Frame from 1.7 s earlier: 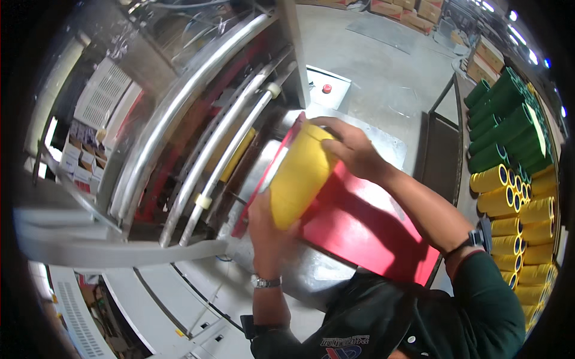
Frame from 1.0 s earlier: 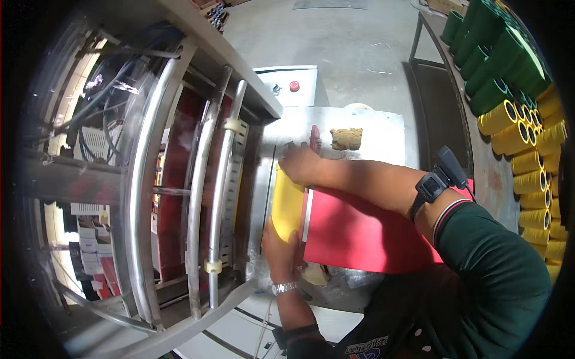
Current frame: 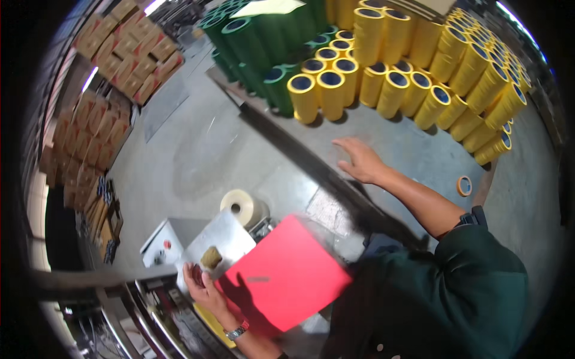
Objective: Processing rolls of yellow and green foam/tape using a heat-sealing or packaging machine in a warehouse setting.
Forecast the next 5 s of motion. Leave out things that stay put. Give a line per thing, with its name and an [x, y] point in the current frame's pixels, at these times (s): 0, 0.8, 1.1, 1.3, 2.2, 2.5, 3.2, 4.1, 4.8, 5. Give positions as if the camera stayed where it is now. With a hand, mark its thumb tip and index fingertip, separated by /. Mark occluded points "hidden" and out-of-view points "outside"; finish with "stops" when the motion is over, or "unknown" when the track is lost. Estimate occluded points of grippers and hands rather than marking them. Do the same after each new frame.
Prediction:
yellow tape roll stack: [393, 93] [401, 98] [405, 123] [392, 115] [264, 302] [254, 299] [197, 334] [204, 322] hidden hidden
metal table cart: [386, 139] [386, 139] [386, 139] [386, 139] [386, 139] [386, 139] [386, 139] [386, 139] [376, 145] [391, 144]
left hand: [202, 273]/[185, 263] [375, 108]/[373, 110] [377, 124]/[377, 130] [355, 111]/[344, 117] [281, 325]/[250, 325] [278, 323]/[240, 326] [231, 343]/[211, 352] [233, 330]/[219, 328] [374, 194]/[358, 189] [349, 179]/[344, 181]
right hand: [337, 166]/[333, 145] [404, 113]/[407, 109] [419, 129]/[420, 121] [423, 124]/[422, 118] [275, 267]/[272, 266] [257, 260]/[256, 253] [181, 310]/[175, 302] [259, 205]/[251, 191] [461, 234]/[463, 238] [450, 241]/[447, 245]

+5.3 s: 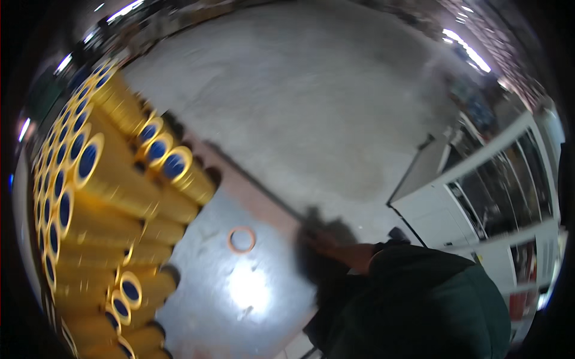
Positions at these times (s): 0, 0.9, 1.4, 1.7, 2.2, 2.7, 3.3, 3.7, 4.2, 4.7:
yellow tape roll stack: [146, 287] [146, 287] [146, 287] [146, 287] [146, 287] [192, 236] [236, 253] outside outside outside
metal table cart: [211, 278] [223, 237] [235, 228] [239, 235] [236, 269] [240, 346] stops
left hand: [236, 333]/[232, 334] [247, 256]/[245, 256] [255, 253]/[254, 253] [253, 279]/[253, 275] [309, 322]/[312, 313] [238, 273]/[225, 273] [242, 291]/[231, 299] outside outside outside
right hand: [304, 241]/[309, 235] [302, 221]/[310, 221] [310, 200]/[317, 201] [312, 196]/[316, 195] [324, 161]/[324, 152] [202, 248]/[195, 241] [253, 220]/[246, 215] outside unknown

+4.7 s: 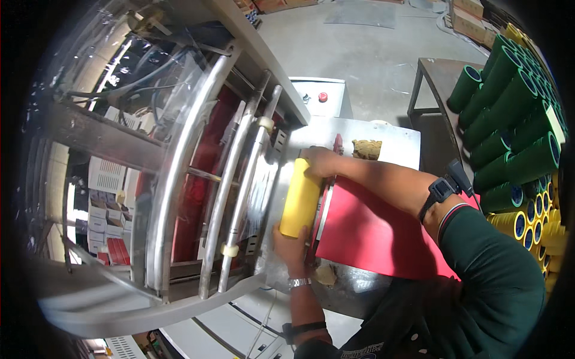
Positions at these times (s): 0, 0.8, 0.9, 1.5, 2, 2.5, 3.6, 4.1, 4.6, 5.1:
yellow tape roll stack: [301, 197] [330, 202] [330, 202] [330, 202] [330, 202] [330, 202] hidden hidden hidden hidden
yellow tape roll stack: [507, 225] [507, 225] [510, 224] [495, 224] [494, 239] [521, 242] [420, 230] [359, 205] [309, 204] [319, 200]
left hand: [302, 227]/[279, 222] [482, 225]/[480, 207] [500, 226]/[497, 214] [481, 215]/[476, 219] [486, 219]/[477, 222] [506, 198]/[504, 197] [389, 247]/[375, 226] [348, 249]/[310, 230] [312, 234]/[291, 225] [330, 227]/[316, 213]
right hand: [303, 172]/[299, 160] [503, 229]/[512, 215] [512, 236]/[522, 223] [505, 235]/[507, 236] [498, 256]/[502, 254] [525, 282]/[528, 270] [459, 232]/[455, 219] [391, 179]/[385, 153] [322, 184]/[322, 180] [439, 201]/[441, 181]

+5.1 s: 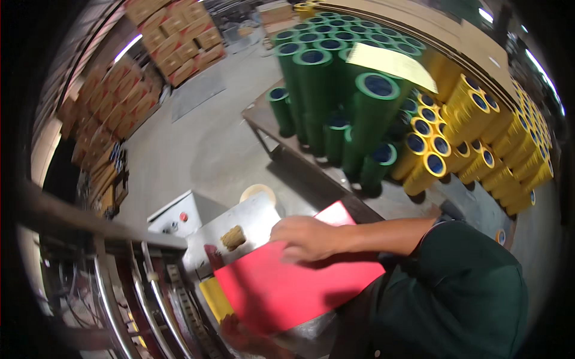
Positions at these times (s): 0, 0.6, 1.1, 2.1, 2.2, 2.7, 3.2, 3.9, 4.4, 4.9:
yellow tape roll stack: [425, 174] [417, 175] [420, 197] [316, 269] [298, 277] [215, 302] [223, 305] [218, 308] stops
yellow tape roll stack: [467, 117] [467, 117] [467, 117] [467, 117] [467, 117] [467, 117] [467, 117] [467, 117] [467, 116] [441, 109]
left hand: [233, 323]/[220, 319] [410, 184]/[405, 183] [401, 186]/[402, 191] [319, 313]/[278, 307] [309, 319]/[270, 316] [244, 324]/[211, 332] [249, 324]/[226, 329] [262, 314]/[239, 309] [431, 183]/[422, 158] [451, 136]/[448, 131]
right hand: [287, 255]/[274, 242] [426, 184]/[428, 170] [440, 204]/[440, 198] [341, 234]/[331, 234] [309, 243]/[300, 236] [197, 272]/[193, 266] [214, 281]/[212, 274] [294, 248]/[280, 237] [473, 126]/[481, 108] [462, 120]/[462, 120]

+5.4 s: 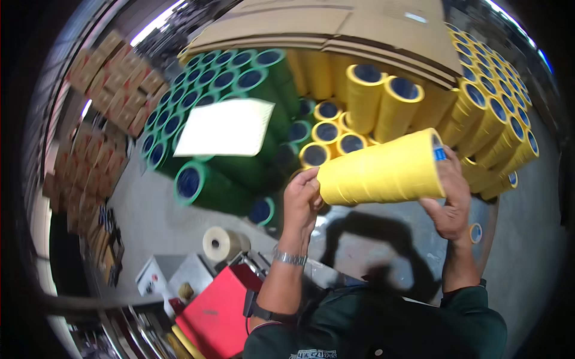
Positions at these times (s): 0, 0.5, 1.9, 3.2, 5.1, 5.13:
yellow tape roll stack: [382, 169] [225, 304] [187, 339] stops
yellow tape roll stack: [397, 108] [397, 108] [397, 108] [397, 108] [220, 311] [218, 316]
left hand: [317, 182]/[320, 170] [220, 339]/[196, 323] [206, 357]/outside [213, 320]/[197, 308] [222, 332]/[208, 329] [221, 336]/[208, 333]
right hand: [421, 202]/[423, 183] [241, 292]/[238, 282] [171, 325]/[166, 319] [251, 270]/[241, 258] [244, 278]/[240, 270] [239, 283]/[236, 277]

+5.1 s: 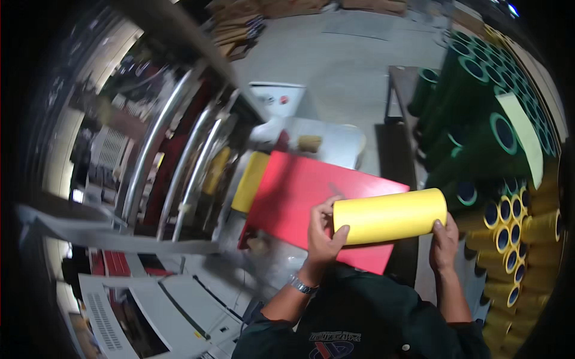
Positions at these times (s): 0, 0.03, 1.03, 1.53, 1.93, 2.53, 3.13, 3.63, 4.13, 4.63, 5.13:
yellow tape roll stack: [389, 216] [374, 216] [324, 212] [303, 198] [240, 175] [250, 178] stops
yellow tape roll stack: [490, 240] [490, 240] [490, 240] [490, 240] [490, 240] [490, 240] [490, 240] [491, 235] [478, 240] [491, 265] [379, 210]
left hand: [345, 227]/[335, 209] [334, 228]/[323, 211] [305, 230]/[287, 213] [301, 238]/[277, 210] [248, 210]/[224, 199] [250, 209]/[235, 201] [410, 232]/[416, 209] [463, 246]/[466, 234] [461, 244]/[461, 233] [468, 246]/[469, 236] [338, 226]/[316, 201]
right hand: [437, 220]/[431, 209] [426, 217]/[420, 208] [377, 197]/[372, 191] [342, 177]/[345, 161] [257, 151]/[257, 142] [267, 164]/[268, 153] [455, 232]/[470, 218] [485, 243]/[487, 244] [482, 249]/[484, 249] [491, 287]/[497, 289] [417, 225]/[416, 211]

